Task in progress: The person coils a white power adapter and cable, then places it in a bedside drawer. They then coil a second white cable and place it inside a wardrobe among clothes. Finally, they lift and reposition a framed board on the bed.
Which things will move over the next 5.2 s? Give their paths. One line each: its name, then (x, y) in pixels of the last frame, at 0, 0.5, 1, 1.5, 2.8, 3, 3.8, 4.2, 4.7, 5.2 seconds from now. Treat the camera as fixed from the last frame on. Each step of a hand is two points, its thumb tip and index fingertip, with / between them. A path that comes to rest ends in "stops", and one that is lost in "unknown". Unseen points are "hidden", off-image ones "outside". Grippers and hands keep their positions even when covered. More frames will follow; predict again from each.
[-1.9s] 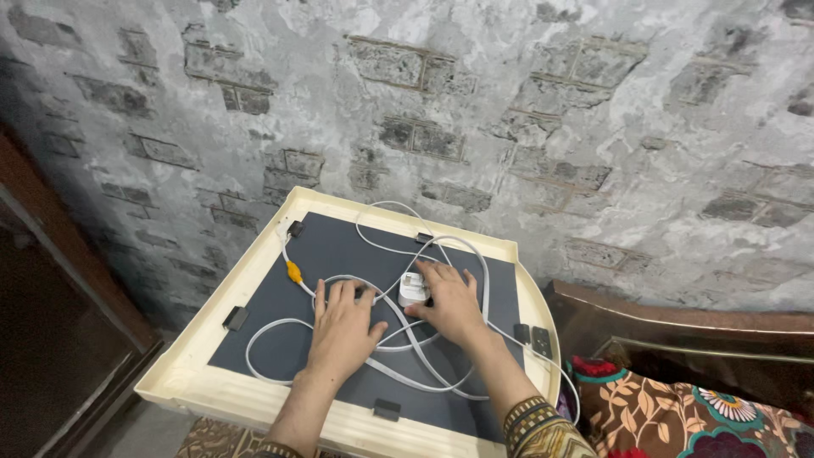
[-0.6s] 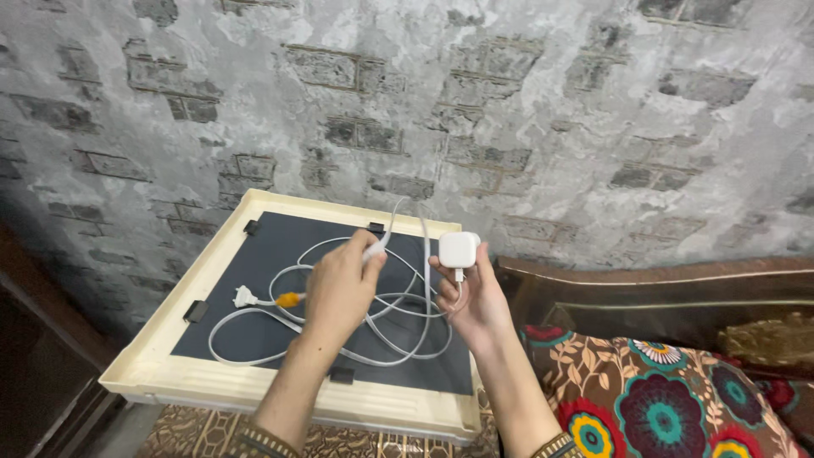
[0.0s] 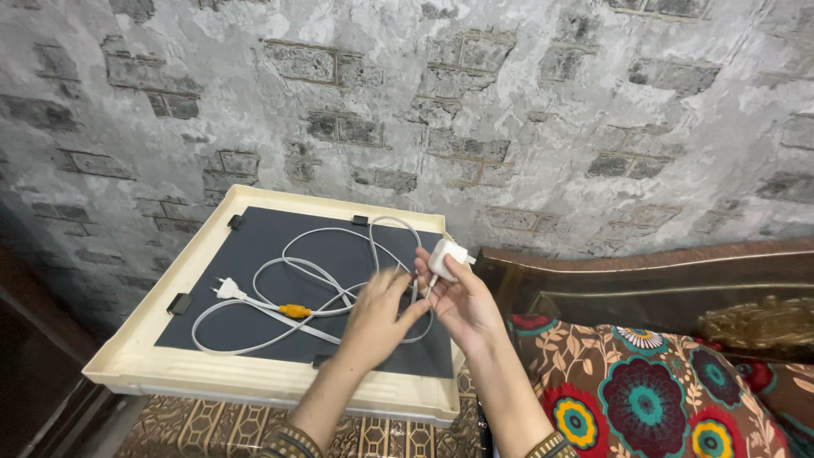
white power adapter with thin cable: (448, 260) (544, 239) (535, 237) (410, 250) (447, 237) (485, 222) (375, 287) (367, 286) (379, 284) (370, 283)
left hand: (430, 300)/(413, 271) (352, 281)/(322, 295) (365, 253)/(344, 261) (387, 233)/(376, 239) (362, 224)/(348, 238) (339, 220)/(317, 244) (317, 221)/(326, 234) (315, 223)/(318, 219) (378, 266)/(378, 274) (388, 255)/(365, 259)
right hand: (450, 258)/(429, 249) (537, 235)/(536, 231) (520, 247)/(545, 220) (400, 270)/(410, 245) (432, 252)/(446, 231) (470, 229)/(490, 222) (364, 283)/(370, 258) (363, 284)/(370, 279) (433, 215)/(419, 213) (404, 250)/(394, 280)

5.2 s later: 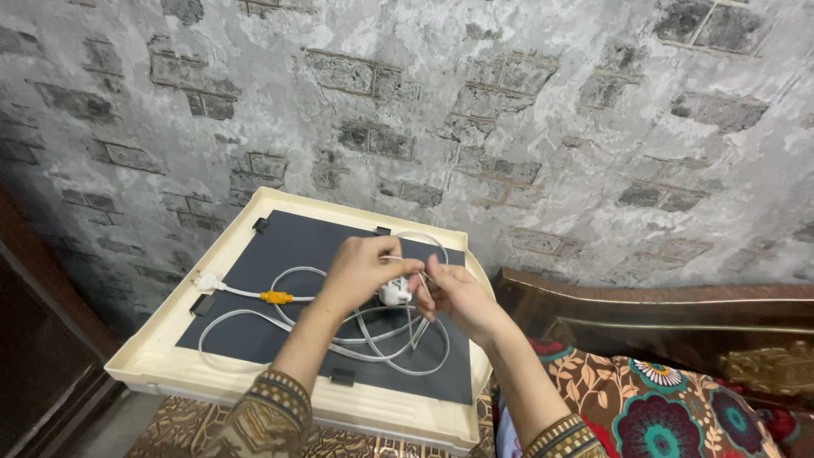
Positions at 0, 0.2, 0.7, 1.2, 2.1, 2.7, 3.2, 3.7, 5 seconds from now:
white power adapter with thin cable: (396, 291) (399, 288) (400, 294) (442, 268) (410, 304) (416, 306) (415, 302) (432, 305) (405, 300)
left hand: (416, 265)/(392, 267) (412, 249)/(395, 273) (435, 253)/(429, 255) (446, 277)/(440, 273) (460, 276)/(451, 275) (445, 272)/(437, 271) (424, 304)/(405, 266) (435, 318)/(430, 288) (405, 292)/(412, 279)
right hand: (432, 261)/(419, 290) (460, 232)/(458, 262) (434, 255)/(420, 263) (492, 205)/(481, 213) (492, 211)/(482, 234) (471, 214)/(450, 219) (451, 243)/(455, 272) (465, 241)/(441, 239) (461, 302)/(453, 315)

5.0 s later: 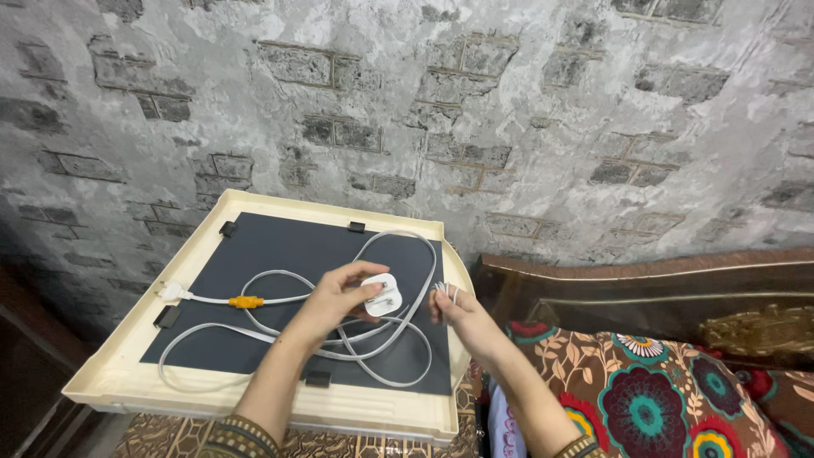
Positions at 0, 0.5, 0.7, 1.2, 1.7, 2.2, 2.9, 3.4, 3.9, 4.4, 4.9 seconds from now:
white power adapter with thin cable: (382, 295) (416, 277) (421, 276) (475, 324) outside hidden hidden hidden hidden hidden hidden
left hand: (380, 287)/(387, 274) (415, 272)/(412, 255) (418, 274)/(412, 256) (464, 309)/(468, 298) outside unknown
right hand: (439, 293)/(432, 307) (445, 263)/(425, 266) (452, 268)/(434, 264) (519, 323)/(501, 327) outside unknown

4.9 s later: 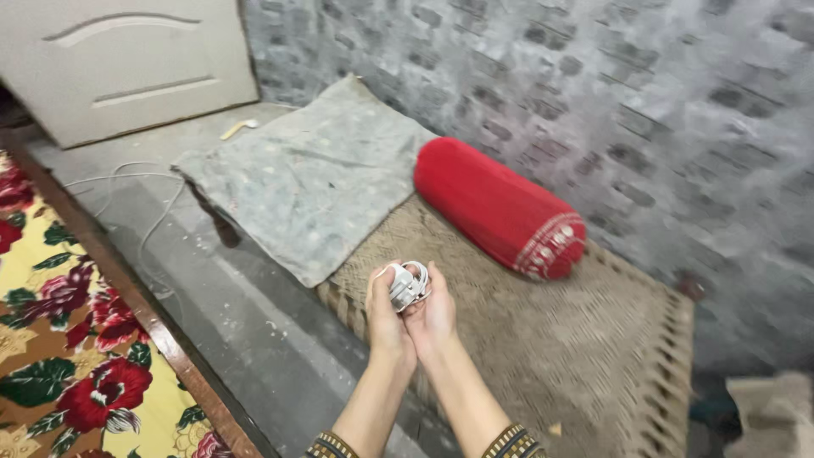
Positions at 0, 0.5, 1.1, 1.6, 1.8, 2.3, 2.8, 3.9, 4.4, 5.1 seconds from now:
white power adapter with thin cable: (407, 285) (356, 238) (184, 238) (56, 180) (18, 144) outside outside outside outside outside
left hand: (387, 272)/(395, 267) (323, 229)/(343, 219) (142, 234)/(154, 223) (2, 172)/(19, 162) outside outside outside outside outside outside
right hand: (432, 264)/(413, 270) (373, 212)/(356, 221) (199, 207)/(197, 224) (77, 156)/(64, 166) (35, 120)/(20, 130) outside outside outside outside outside

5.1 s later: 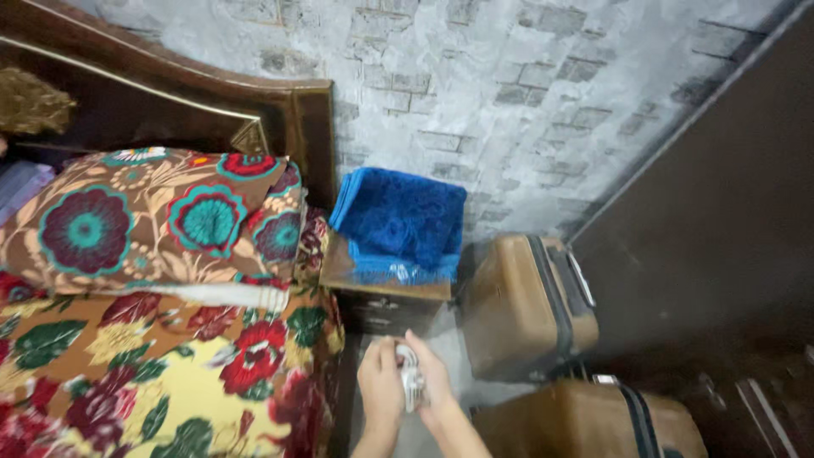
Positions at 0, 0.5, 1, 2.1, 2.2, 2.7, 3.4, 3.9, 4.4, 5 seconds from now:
white power adapter with thin cable: (410, 378) (368, 335) (352, 338) (332, 342) (332, 343) (333, 343) (340, 346) (340, 344) (330, 333) (311, 312)
dark wooden top drawer with metal handle: (383, 305) (383, 305) (383, 305) (383, 305) (383, 305) (383, 305) (383, 305) (383, 305) (383, 305) (298, 286)
left hand: (388, 339)/(401, 346) (350, 313)/(359, 317) (341, 322)/(347, 323) (324, 328)/(326, 328) (324, 328)/(326, 328) (327, 328)/(328, 328) (328, 329)/(332, 331) (327, 326)/(330, 330) (322, 319)/(326, 325) (298, 292)/(304, 299)
right hand: (410, 332)/(391, 339) (368, 311)/(360, 317) (352, 319)/(348, 324) (332, 330)/(330, 332) (332, 329)/(330, 331) (333, 327)/(331, 331) (335, 332)/(333, 332) (334, 331)/(333, 333) (329, 314)/(322, 324) (308, 295)/(305, 298)

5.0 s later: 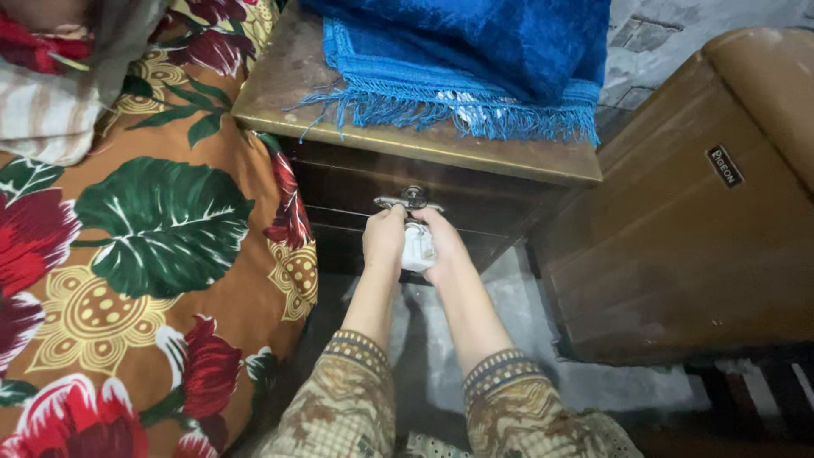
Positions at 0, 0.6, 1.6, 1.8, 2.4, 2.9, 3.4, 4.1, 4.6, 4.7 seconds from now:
white power adapter with thin cable: (417, 247) (427, 286) (469, 225) (470, 205) (453, 210) (451, 209) (456, 208) (455, 209) (453, 205) (461, 198)
dark wooden top drawer with metal handle: (410, 202) (420, 238) (415, 233) stops
left hand: (399, 208)/(406, 219) (408, 242)/(412, 252) (443, 173)/(448, 188) (473, 201)/(467, 178) (462, 221)/(436, 181) (456, 224)/(426, 200) (458, 220)/(429, 201) (438, 209)/(430, 204) (436, 207)/(438, 188) (456, 216)/(477, 193)
right hand: (415, 213)/(408, 219) (423, 251)/(417, 254) (491, 183)/(468, 203) (491, 180)/(467, 195) (472, 204)/(466, 219) (464, 208)/(465, 211) (459, 216)/(474, 214) (460, 208)/(471, 204) (449, 220)/(456, 215) (452, 221)/(449, 215)

